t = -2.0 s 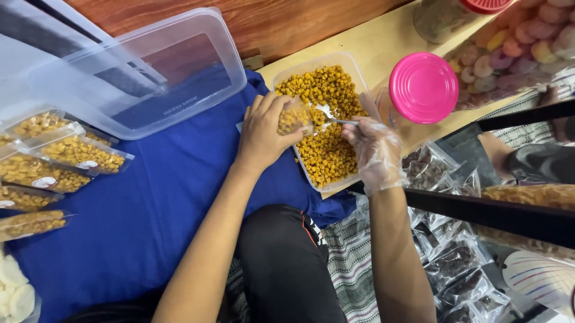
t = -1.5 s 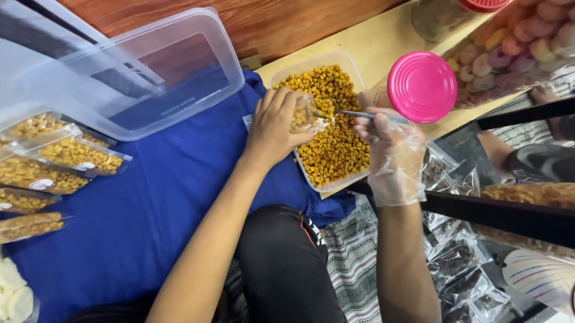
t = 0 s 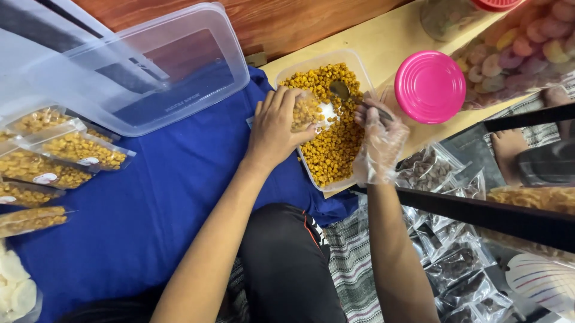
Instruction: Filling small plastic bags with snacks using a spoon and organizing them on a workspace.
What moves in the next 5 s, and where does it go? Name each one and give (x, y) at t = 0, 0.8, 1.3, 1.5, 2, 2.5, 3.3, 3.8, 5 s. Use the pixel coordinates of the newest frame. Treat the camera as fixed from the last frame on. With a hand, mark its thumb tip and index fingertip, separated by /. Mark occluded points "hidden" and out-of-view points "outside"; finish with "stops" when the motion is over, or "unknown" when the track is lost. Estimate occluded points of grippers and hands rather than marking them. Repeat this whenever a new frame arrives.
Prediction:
metal spoon: (358, 100) (334, 119) (358, 113) (342, 116) (340, 134) stops
small clear pouch of corn snacks: (301, 112) (300, 113) (301, 114) (302, 116) (305, 121) (291, 129) (188, 162) (135, 186) (21, 252)
left hand: (313, 130)/(302, 97) (313, 128)/(302, 97) (310, 131)/(300, 98) (312, 130)/(304, 98) (315, 140)/(308, 107) (304, 145)/(302, 112) (175, 157)/(172, 168) (106, 185)/(103, 194) outside
right hand: (368, 110)/(366, 101) (351, 117)/(343, 116) (383, 115)/(377, 108) (355, 121)/(352, 116) (352, 117)/(353, 113) (322, 119)/(307, 110) (206, 148)/(198, 162) (167, 155)/(157, 163) (131, 181)/(131, 174)

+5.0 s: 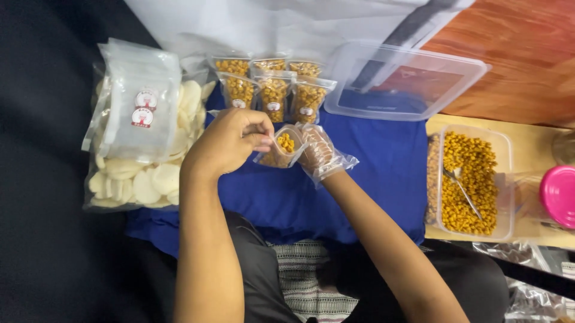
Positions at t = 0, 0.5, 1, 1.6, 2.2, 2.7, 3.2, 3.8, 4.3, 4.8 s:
small clear pouch of corn snacks: (283, 148) (277, 152) (286, 146) (319, 139) (332, 123) (340, 127) (352, 120) (367, 116) (360, 124) (364, 133)
left hand: (269, 138)/(272, 144) (265, 145)/(267, 150) (279, 138)/(278, 143) (311, 130)/(310, 133) (323, 117)/(322, 117) (331, 107)/(329, 115) (340, 115)/(333, 118) (354, 119)/(345, 121) (379, 152)/(367, 126) (381, 176)/(386, 153)
right hand: (291, 140)/(292, 135) (290, 136)/(289, 130) (298, 145)/(297, 138) (327, 139)/(328, 138) (337, 123)/(346, 125) (361, 115)/(366, 122) (377, 111)/(382, 115) (399, 103)/(401, 105) (385, 109)/(390, 113) (382, 114)/(387, 120)

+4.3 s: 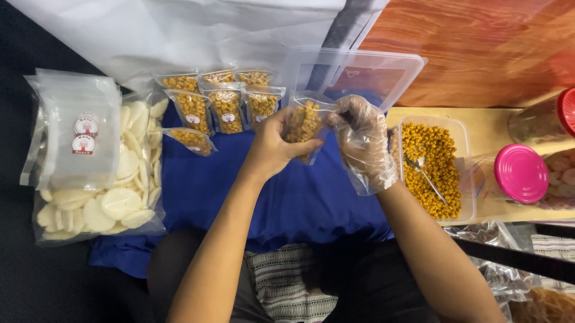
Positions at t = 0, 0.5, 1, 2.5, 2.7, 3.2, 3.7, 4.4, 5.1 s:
small clear pouch of corn snacks: (305, 127) (309, 136) (309, 135) (304, 139) (308, 136) (309, 132) (279, 109) (272, 103) (274, 103)
left hand: (327, 152)/(314, 128) (332, 175)/(335, 153) (329, 166)/(329, 125) (284, 122)/(319, 154) (293, 130)/(332, 142) (334, 152)/(330, 144) (305, 117)/(308, 96) (296, 111)/(298, 91) (297, 112)/(298, 89)
right hand: (326, 110)/(332, 113) (318, 116)/(326, 121) (324, 111)/(330, 116) (323, 117)/(327, 122) (328, 116)/(332, 119) (325, 111)/(328, 112) (306, 136)/(300, 135) (286, 146)/(294, 139) (281, 143)/(291, 136)

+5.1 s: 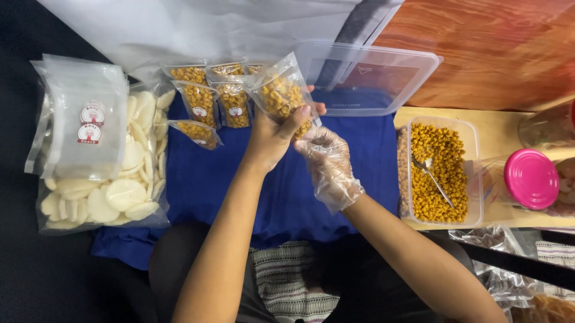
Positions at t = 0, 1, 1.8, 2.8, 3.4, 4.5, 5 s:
small clear pouch of corn snacks: (284, 99) (286, 103) (280, 100) (287, 105) (294, 120) (317, 140) (319, 142)
left hand: (308, 108)/(309, 85) (309, 112)/(299, 91) (304, 106)/(289, 92) (307, 120)/(292, 90) (306, 118)/(303, 98) (321, 152)/(308, 124) (337, 161)/(318, 129)
right hand: (289, 139)/(300, 133) (316, 128)/(316, 130) (281, 142)/(296, 136) (302, 143)/(306, 114) (313, 136)/(327, 112) (325, 143)/(320, 146) (322, 163)/(322, 156)

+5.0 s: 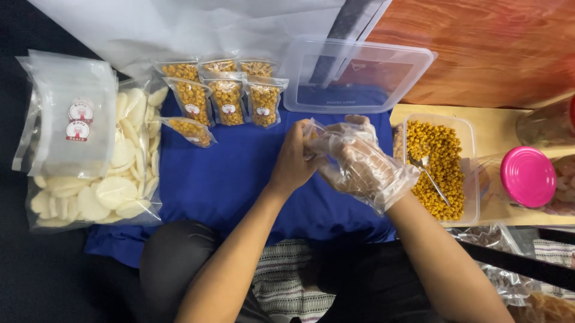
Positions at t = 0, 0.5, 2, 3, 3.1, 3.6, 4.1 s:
left hand: (331, 159)/(312, 127) (328, 155)/(315, 128) (317, 153)/(314, 131) stops
right hand: (315, 161)/(314, 154) (319, 165)/(310, 159) (309, 158)/(296, 148) (322, 159)/(307, 138) (325, 157)/(312, 144) (320, 154)/(307, 150) (319, 152)/(305, 144)

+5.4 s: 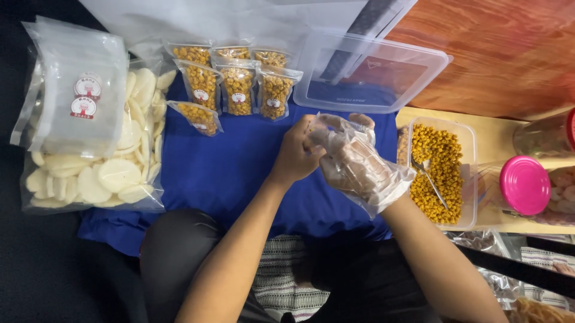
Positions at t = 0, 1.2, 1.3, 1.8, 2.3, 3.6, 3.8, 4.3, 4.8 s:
small clear pouch of corn snacks: (316, 136) (320, 138) (318, 136) (337, 138) (333, 150) stops
left hand: (315, 150)/(323, 127) (327, 151)/(328, 124) (328, 152)/(327, 120) (347, 148)/(356, 122) (351, 154)/(362, 148) (353, 158)/(354, 146) (354, 160)/(356, 148) (354, 161)/(358, 148) (354, 162)/(360, 145)
right hand: (329, 157)/(315, 142) (329, 149)/(314, 133) (322, 150)/(317, 139) (357, 122)/(360, 115) (358, 134)/(352, 130) (356, 139)/(349, 121) (361, 136)/(355, 127) (365, 128)/(358, 119) (365, 142)/(345, 113)

